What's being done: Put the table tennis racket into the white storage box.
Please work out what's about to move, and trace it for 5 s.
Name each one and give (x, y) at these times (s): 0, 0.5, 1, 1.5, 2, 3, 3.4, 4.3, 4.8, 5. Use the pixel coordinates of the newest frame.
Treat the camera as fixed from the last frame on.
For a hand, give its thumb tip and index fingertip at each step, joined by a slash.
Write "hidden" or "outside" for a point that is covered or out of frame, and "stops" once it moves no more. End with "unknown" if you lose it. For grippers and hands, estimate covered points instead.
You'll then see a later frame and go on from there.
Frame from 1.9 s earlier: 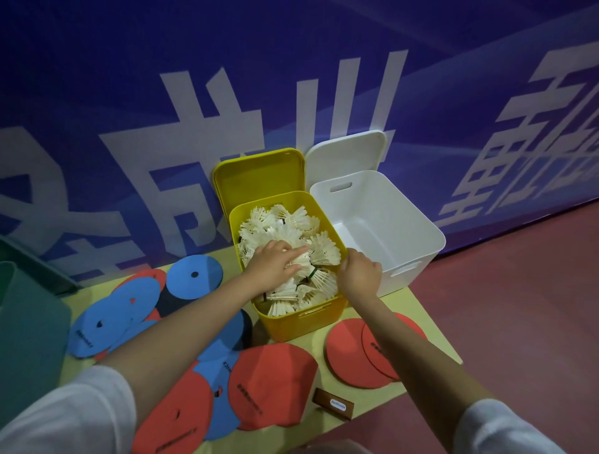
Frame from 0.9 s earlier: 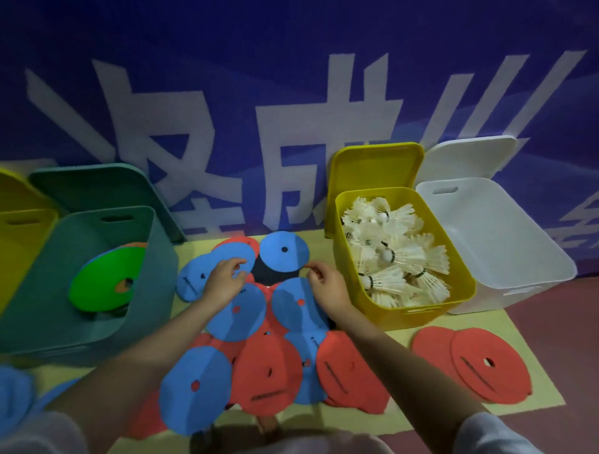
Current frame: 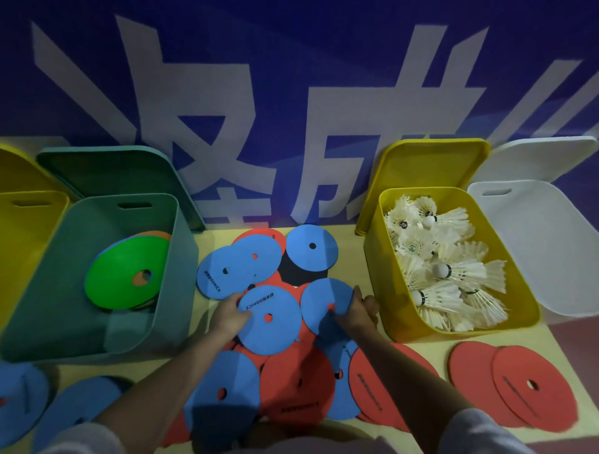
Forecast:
blue marker disc: (269, 319) (266, 329) (230, 282) (55, 278) outside (19, 287) outside hidden hidden hidden
blue marker disc: (328, 306) (331, 314) (310, 281) (200, 265) (68, 267) (10, 298) (7, 272) outside stops
blue marker disc: (80, 409) (80, 409) (80, 409) (80, 409) (80, 409) (80, 409) (80, 409) (80, 409) (80, 409) (72, 432)
left hand: (249, 312)/(250, 301) (242, 319)/(243, 294) (202, 264)/(208, 239) outside outside (10, 271)/(16, 258) outside outside outside outside
right hand: (327, 305)/(355, 288) (346, 315)/(360, 289) (322, 287)/(333, 268) (224, 264)/(230, 242) (87, 268)/(104, 243) (18, 293)/(41, 267) (13, 262)/(36, 246) outside outside (72, 418)/(90, 403)

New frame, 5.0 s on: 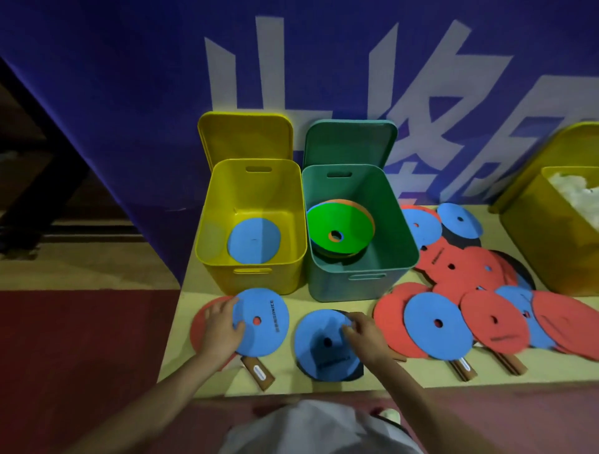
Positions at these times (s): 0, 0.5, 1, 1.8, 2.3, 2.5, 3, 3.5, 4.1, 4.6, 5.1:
blue marker disc: (257, 321) (269, 324) (283, 308) (282, 195) (259, 227) (258, 236) (239, 227) (239, 227) hidden hidden hidden
blue marker disc: (328, 344) (324, 343) (328, 348) (357, 237) (341, 231) (341, 233) (316, 204) (250, 222) (249, 238) stops
left hand: (239, 321)/(237, 301) (261, 305)/(271, 285) (269, 277)/(281, 264) (251, 183)/(253, 172) (239, 214)/(242, 206) (239, 224)/(241, 221) (232, 187)/(229, 168) (210, 203)/(210, 185) (210, 204)/(208, 184) (289, 198)/(296, 189) (434, 283)/(447, 278)
right hand: (343, 326)/(344, 320) (334, 339)/(353, 308) (350, 343)/(352, 338) (383, 232)/(384, 207) (364, 231)/(370, 208) (364, 232)/(369, 210) (342, 203)/(346, 183) (260, 212)/(266, 200) (263, 227)/(275, 214) (349, 210)/(344, 201) (510, 301)/(505, 297)

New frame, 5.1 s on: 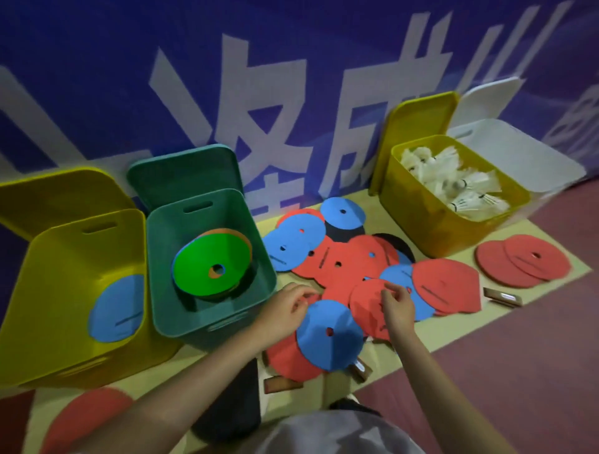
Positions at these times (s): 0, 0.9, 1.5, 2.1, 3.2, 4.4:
blue marker disc: (330, 333) (334, 340) (318, 289) (65, 285) (96, 308) (96, 308)
red marker disc: (374, 307) (370, 318) (355, 262) (198, 272) (142, 275) (101, 310)
left hand: (302, 302)/(315, 293) (319, 318)/(316, 304) (293, 268)/(300, 248) (36, 276)/(31, 256) (49, 284)/(44, 262) (27, 296)/(20, 275)
right hand: (382, 291)/(380, 287) (394, 311)/(393, 295) (376, 260)/(375, 244) (226, 258)/(230, 237) (166, 258)/(167, 235) (101, 283)/(114, 275)

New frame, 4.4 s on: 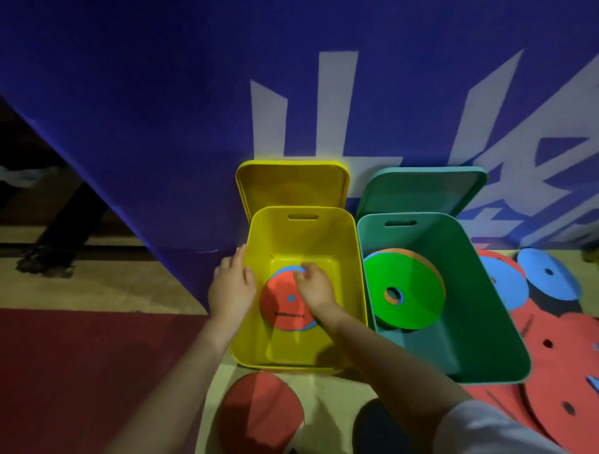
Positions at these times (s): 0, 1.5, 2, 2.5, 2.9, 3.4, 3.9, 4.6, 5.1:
red marker disc: (288, 300) hidden hidden (303, 316) (303, 316) (303, 316) (303, 316) hidden hidden
red marker disc: (567, 409) (565, 407) (581, 415) outside outside (379, 311) (299, 289) (294, 304) (294, 304)
red marker disc: hidden outside outside outside outside (474, 328) (379, 289) (372, 288) (313, 267)
left hand: (247, 270)/(243, 247) (544, 398)/(514, 364) (547, 403)/(526, 366) (568, 401)/(565, 377) (570, 346)/(567, 318) (326, 294)/(321, 269) (277, 270)/(275, 252) (298, 267)/(291, 247) (247, 272)/(246, 248)
right hand: (295, 273)/(302, 267) outside outside outside outside (514, 324)/(513, 301) (410, 279)/(414, 260) (403, 283)/(409, 266) (328, 250)/(331, 228)

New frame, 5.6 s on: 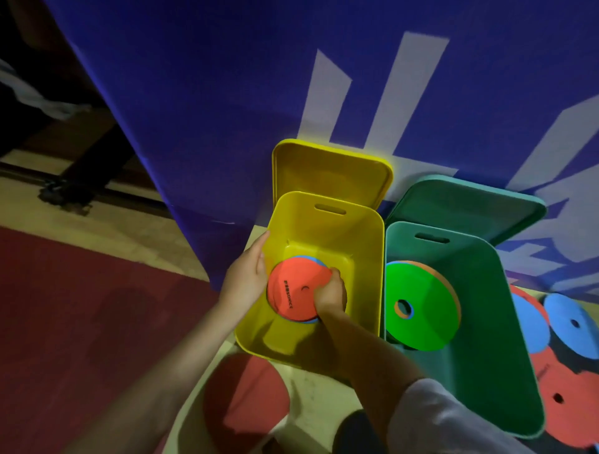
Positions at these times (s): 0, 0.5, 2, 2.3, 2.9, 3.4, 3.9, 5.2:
red marker disc: outside outside outside outside outside outside outside (310, 296)
blue marker disc: outside outside outside outside outside outside outside (397, 335)
left hand: (261, 255)/(267, 229) (262, 259)/(265, 240) outside/(472, 410) outside/(476, 409) outside/(496, 425) outside/(551, 426) (570, 411)/(560, 369) (286, 275)/(289, 264)
right hand: (318, 283)/(327, 274) (320, 262)/(323, 244) outside outside outside outside outside (430, 334)/(447, 314)

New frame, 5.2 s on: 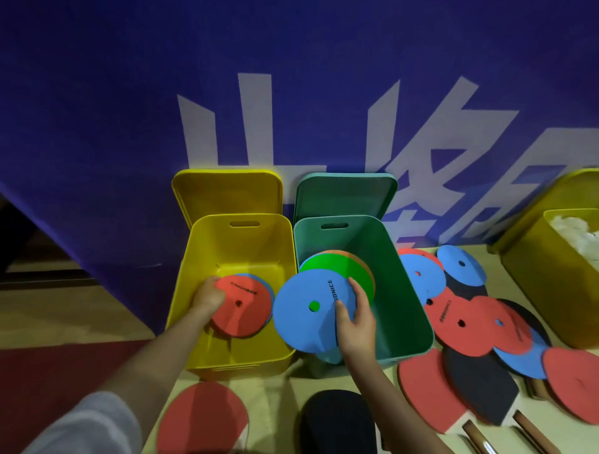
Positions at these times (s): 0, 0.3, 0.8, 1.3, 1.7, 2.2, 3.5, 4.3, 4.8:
red marker disc: (241, 304) (216, 312) (216, 312) (216, 312) (216, 312) (216, 312) hidden hidden hidden
blue marker disc: (314, 309) (314, 309) (252, 275) (240, 299) (237, 303) stops
red marker disc: (438, 307) (438, 307) (438, 307) (438, 307) (438, 307) (438, 307) (431, 305) (416, 318) (455, 325)
red marker disc: (502, 324) (502, 324) (502, 324) (502, 324) (502, 324) (502, 324) (496, 323) (517, 337) (521, 354)
left hand: (219, 295)/(221, 284) (231, 266)/(224, 256) (185, 275)/(180, 254) (183, 275)/(182, 252) (183, 275)/(181, 255) (322, 284)/(329, 272) (432, 320)/(411, 314) (408, 330)/(387, 320) (440, 327)/(440, 323)
right hand: (338, 299)/(348, 279) (339, 300)/(347, 279) (274, 259)/(277, 236) (255, 287)/(260, 274) (242, 301)/(259, 277) (372, 298)/(365, 288) (514, 317)/(518, 304) (540, 334)/(535, 318) (547, 358)/(554, 351)

